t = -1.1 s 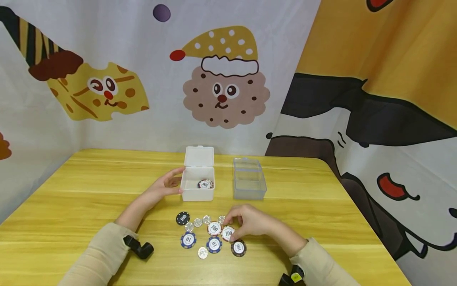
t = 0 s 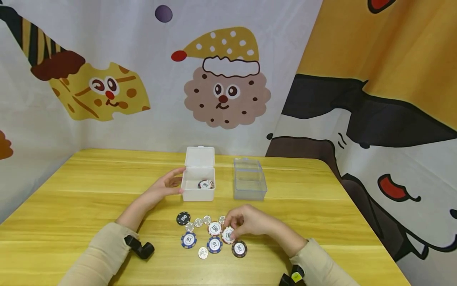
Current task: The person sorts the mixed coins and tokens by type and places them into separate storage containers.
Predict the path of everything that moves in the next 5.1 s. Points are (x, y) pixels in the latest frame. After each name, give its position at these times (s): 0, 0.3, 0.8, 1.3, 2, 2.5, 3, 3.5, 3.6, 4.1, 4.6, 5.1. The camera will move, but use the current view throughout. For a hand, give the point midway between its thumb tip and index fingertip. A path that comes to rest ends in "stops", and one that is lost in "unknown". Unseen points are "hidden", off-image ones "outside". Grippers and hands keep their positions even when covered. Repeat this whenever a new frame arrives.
white poker chip: (228, 234) (228, 232) (227, 217) (221, 201) (214, 180) (211, 173) (206, 173) (206, 174) (206, 177) (206, 184) stops
right hand: (229, 236) (229, 231) (228, 215) (223, 198) (217, 176) (214, 168) (209, 168) (206, 170) (206, 171) (206, 173) (207, 186) (212, 209)

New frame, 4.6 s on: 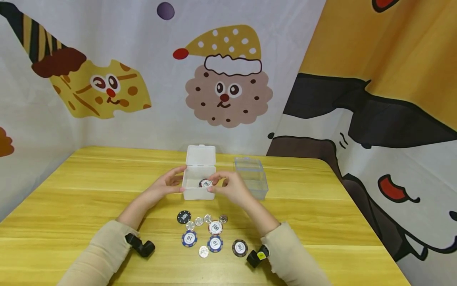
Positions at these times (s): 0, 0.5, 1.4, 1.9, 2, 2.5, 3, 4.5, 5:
white poker chip: (216, 227) (216, 227) (216, 227) (215, 228) (215, 228) (216, 226) (217, 214) (208, 173) (207, 174)
right hand: (208, 185) (213, 208) (217, 229) (216, 231) (216, 231) (217, 230) (218, 218) (208, 175) (207, 175)

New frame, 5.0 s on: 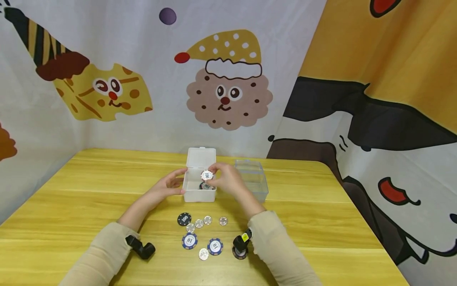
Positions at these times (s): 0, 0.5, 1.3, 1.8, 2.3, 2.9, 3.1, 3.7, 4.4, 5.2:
blue poker chip: (215, 246) (215, 246) (215, 246) (215, 246) (215, 246) (215, 246) (215, 246) (215, 247) (216, 244) (218, 213)
right hand: (208, 177) (207, 176) (206, 186) (210, 204) (214, 224) (215, 242) (215, 247) (215, 252) (216, 248) (217, 217)

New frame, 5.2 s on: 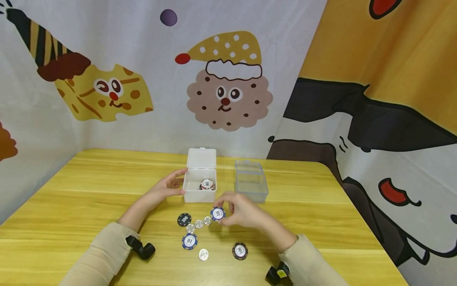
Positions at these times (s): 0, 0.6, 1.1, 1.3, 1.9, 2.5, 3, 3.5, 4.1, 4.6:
blue poker chip: (218, 214) (214, 193) (212, 180) (210, 177) (208, 177) (207, 184) stops
right hand: (217, 218) (214, 195) (211, 181) (209, 180) (206, 178) (205, 178) (204, 180) (203, 191) (211, 211) (223, 231)

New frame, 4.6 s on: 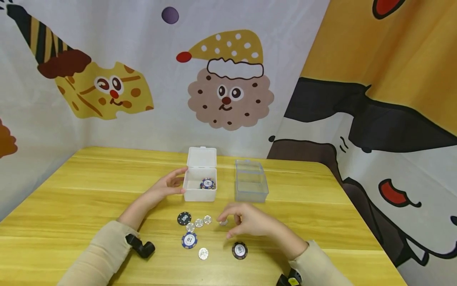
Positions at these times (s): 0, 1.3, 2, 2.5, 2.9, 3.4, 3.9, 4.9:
dark brown poker chip with white center: (240, 250) (240, 250) (240, 251) (240, 251) (238, 250) (237, 246) (232, 232) (222, 195)
right hand: (223, 231) (240, 252) (240, 255) (240, 255) (239, 256) (237, 252) (233, 237) (222, 197)

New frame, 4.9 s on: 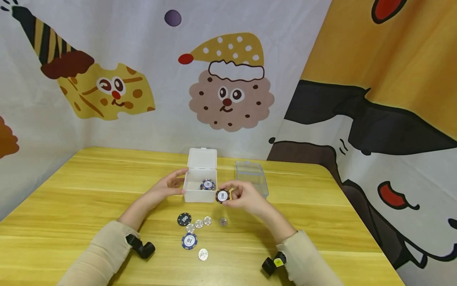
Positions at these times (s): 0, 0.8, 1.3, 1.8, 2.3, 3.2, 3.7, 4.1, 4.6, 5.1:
dark brown poker chip with white center: (223, 195) (211, 180) (209, 177) (204, 182) (194, 185) stops
right hand: (222, 198) (210, 179) (207, 178) (207, 179) (205, 180) (188, 203) (183, 215) (181, 218) (181, 221) (182, 223)

